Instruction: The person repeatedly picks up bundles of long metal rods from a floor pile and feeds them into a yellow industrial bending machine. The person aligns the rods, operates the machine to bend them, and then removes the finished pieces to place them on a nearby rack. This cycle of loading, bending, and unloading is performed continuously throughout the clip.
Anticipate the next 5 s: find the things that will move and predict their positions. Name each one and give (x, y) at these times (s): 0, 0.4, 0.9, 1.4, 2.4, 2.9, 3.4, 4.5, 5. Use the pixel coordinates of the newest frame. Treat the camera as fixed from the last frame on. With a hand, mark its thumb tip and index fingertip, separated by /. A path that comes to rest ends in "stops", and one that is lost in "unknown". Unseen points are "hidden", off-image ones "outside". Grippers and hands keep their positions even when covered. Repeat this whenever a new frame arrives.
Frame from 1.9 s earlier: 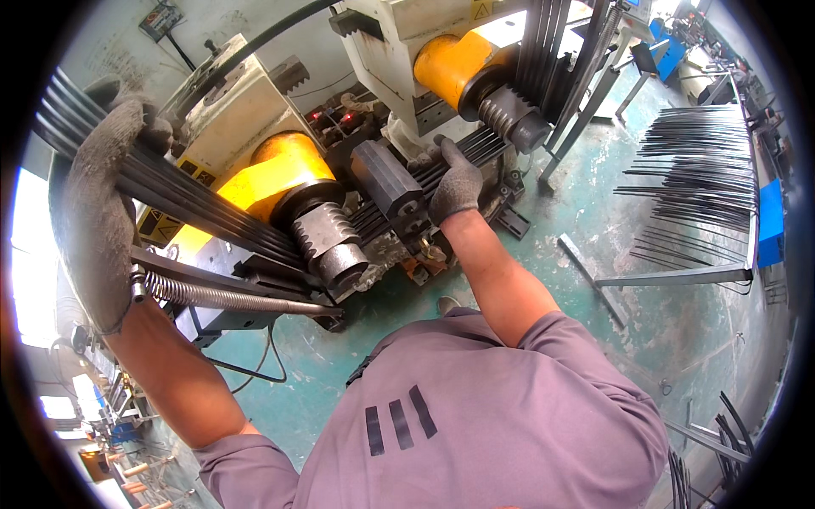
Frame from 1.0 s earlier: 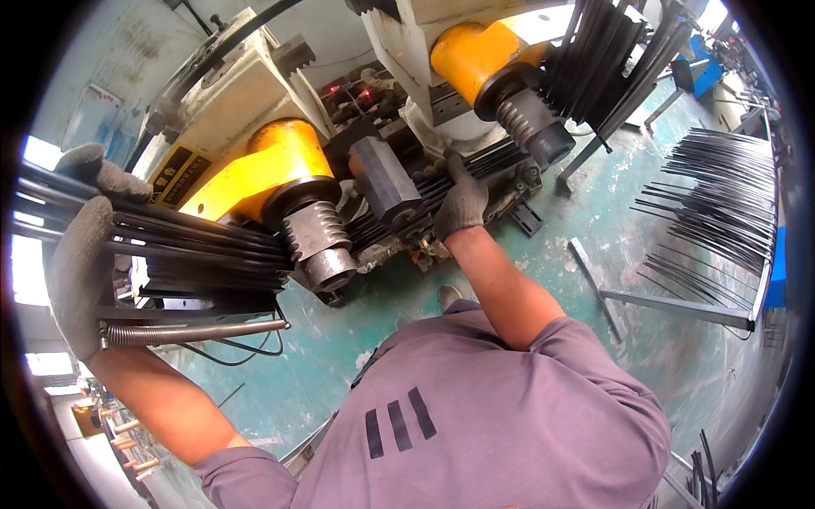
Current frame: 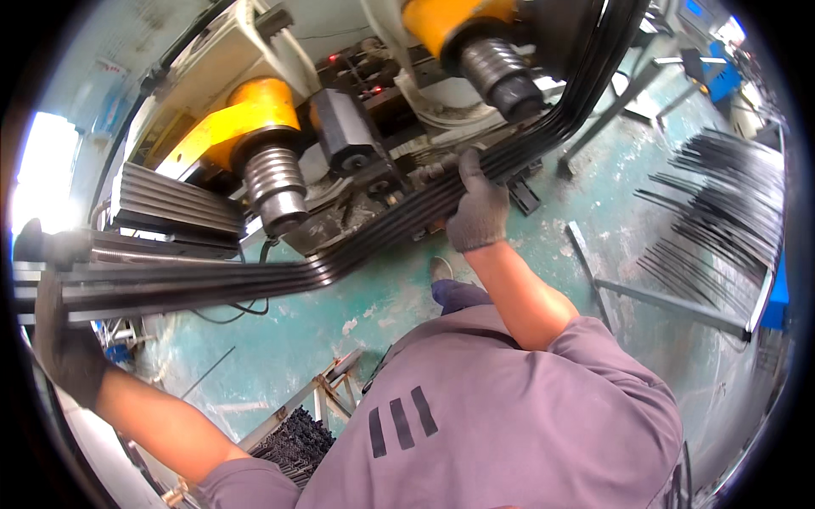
bundle of black metal rods: (427, 207) (651, 334) (734, 345) hidden hidden hidden hidden hidden hidden
bundle of black metal rods: hidden hidden hidden hidden hidden hidden outside outside (299, 493)
left hand: (46, 272)/(58, 238) (248, 324)/(263, 318) (536, 307)/(538, 295) (567, 318)/(559, 308) outside (335, 508)/(329, 508) outside/(332, 508) outside/(358, 504) (341, 486)/(343, 475)
right hand: (468, 148)/(460, 152) (669, 288)/(659, 286) (759, 325)/(754, 326) (727, 251)/(732, 252) (307, 468)/(277, 450) (302, 467)/(297, 452) (295, 483)/(298, 481) (343, 489)/(337, 476) (409, 454)/(399, 439)

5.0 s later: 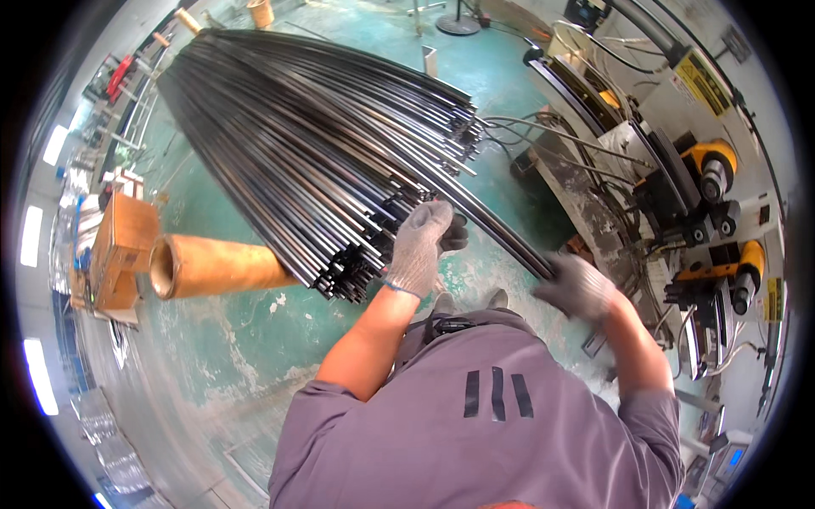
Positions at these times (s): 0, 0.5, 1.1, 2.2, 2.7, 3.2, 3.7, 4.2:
bundle of black metal rods: (376, 143) (456, 199) (615, 248) (684, 225) (682, 230) (681, 228) (653, 188) (646, 160)
left hand: (445, 208)/(454, 210) (499, 206)/(505, 210) (607, 163)/(610, 163) (605, 92)/(609, 102) (576, 63)/(582, 71) (588, 72)/(594, 79) (601, 89)/(607, 98) (517, 28)/(529, 34)
right hand: (538, 292)/(541, 277) (605, 349)/(611, 343) (659, 360)/(658, 340) (709, 265)/(704, 265) (705, 272)/(704, 272) (708, 286)/(706, 284) (683, 276)/(684, 273) (705, 313)/(695, 299)

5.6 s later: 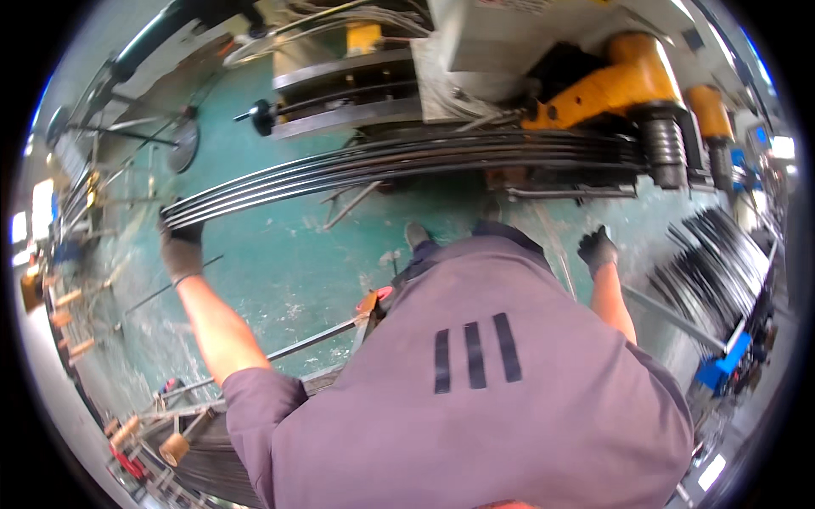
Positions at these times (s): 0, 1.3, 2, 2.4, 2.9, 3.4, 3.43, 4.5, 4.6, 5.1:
bundle of black metal rods: (586, 150) (557, 148) (640, 149) (673, 161) (707, 173) stops
left hand: (160, 219)/(173, 199) (381, 181)/(396, 163) (353, 145)/(336, 131) outside unknown
right hand: (596, 224)/(590, 224) (618, 187)/(611, 188) (681, 140)/(677, 135) (681, 139)/(675, 130) (680, 138)/(676, 130) (681, 139)/(673, 130) (681, 138)/(673, 130) (679, 137)/(672, 128) (679, 137)/(672, 129) (667, 141)/(661, 135)

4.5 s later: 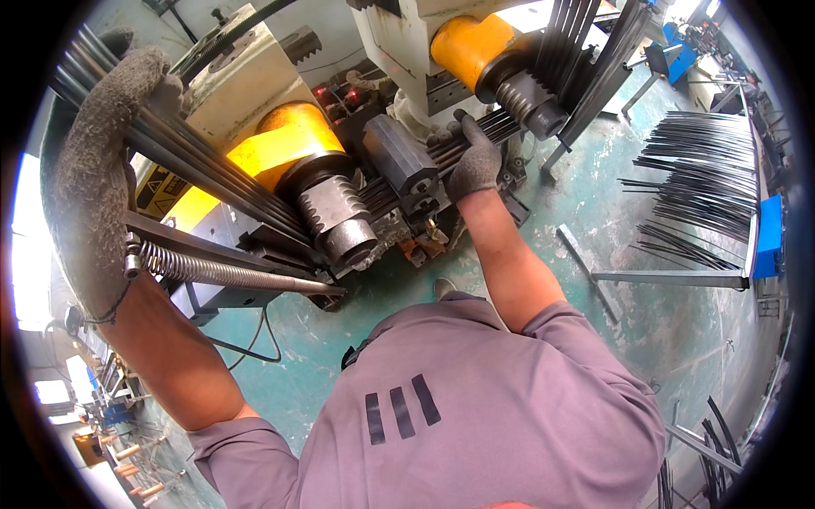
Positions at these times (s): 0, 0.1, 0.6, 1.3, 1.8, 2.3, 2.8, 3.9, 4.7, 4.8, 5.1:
bundle of black metal rods: (439, 159) (441, 159) (439, 167) (440, 159) (452, 161) (591, 276) (729, 314) hidden hidden hidden hidden
left hand: (145, 71)/(136, 58) (138, 80)/(139, 61) (79, 112)/(99, 84) (70, 156)/(81, 127) (81, 136)/(97, 115) (203, 441)/(147, 358) (546, 333)/(551, 318) (477, 465)/(463, 462) outside stops
right hand: (466, 117)/(456, 115) (467, 117)/(458, 115) (464, 132)/(454, 134) (455, 140)/(445, 140) (450, 140)/(446, 140) (580, 218)/(566, 218) (747, 280)/(742, 282) (576, 306)/(575, 295) outside/(352, 507) outside outside/(361, 508)

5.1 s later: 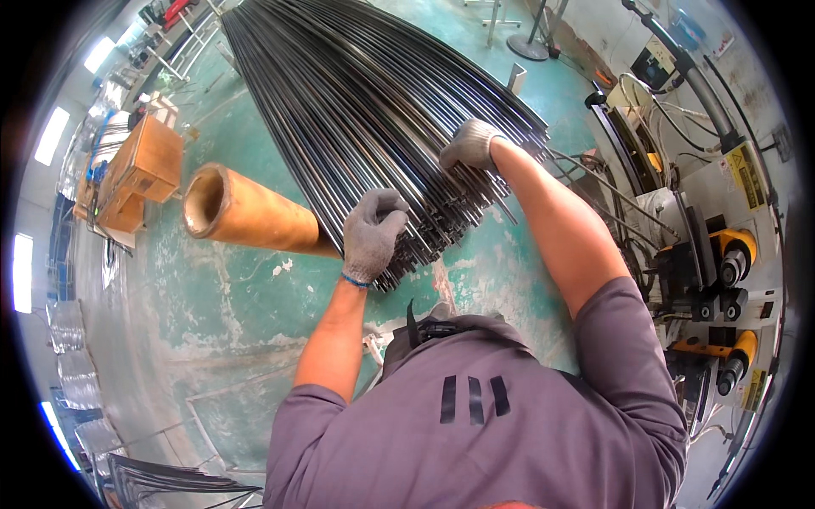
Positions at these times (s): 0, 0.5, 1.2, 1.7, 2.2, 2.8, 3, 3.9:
bundle of black metal rods: hidden (383, 93) (467, 163) (490, 234) (629, 307) (678, 308) (687, 295) (689, 304)
left hand: (400, 216)/(398, 199) (386, 209)/(389, 195) (493, 227)/(512, 232) (556, 275)/(562, 269) (660, 275)/(660, 268) (643, 137)/(645, 139) (646, 136)/(650, 145) (650, 138)/(654, 150)
right hand: (443, 168)/(460, 159) (447, 175)/(466, 164) (605, 395)/(615, 385) (613, 434)/(615, 434) (638, 403)/(638, 382) (680, 399)/(675, 392) (697, 356)/(692, 350) (699, 340)/(695, 340)

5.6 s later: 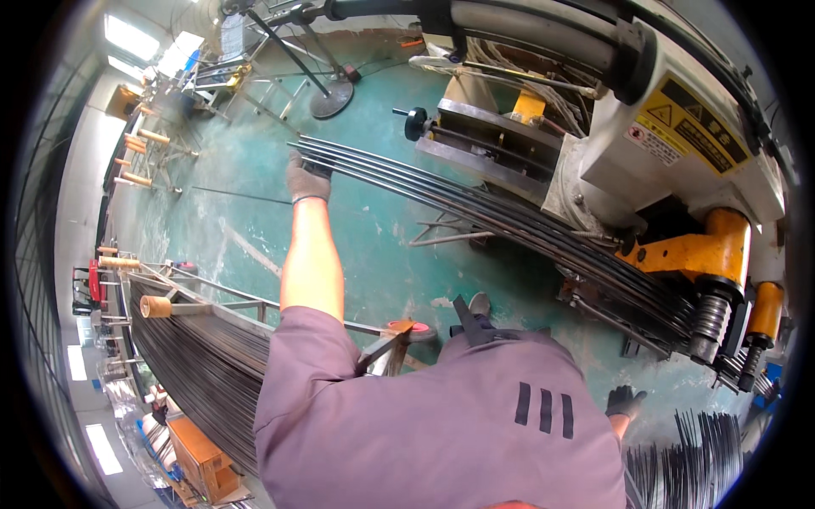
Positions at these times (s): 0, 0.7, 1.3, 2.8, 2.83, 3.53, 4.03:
bundle of black metal rods: (599, 265) (602, 272) (641, 302) (679, 310) (682, 309) (735, 351) (738, 357)
left hand: (291, 152)/(307, 143) (297, 144)/(308, 137) (277, 148)/(296, 143) (472, 201)/(482, 192) (477, 203)/(482, 193) (688, 24)/outside unknown
right hand: (612, 398)/(621, 392) (611, 388)/(612, 385) (615, 384)/(609, 384) (725, 345)/(722, 327) (728, 342)/(724, 325) (731, 324)/(730, 314) (731, 322)/(729, 313)

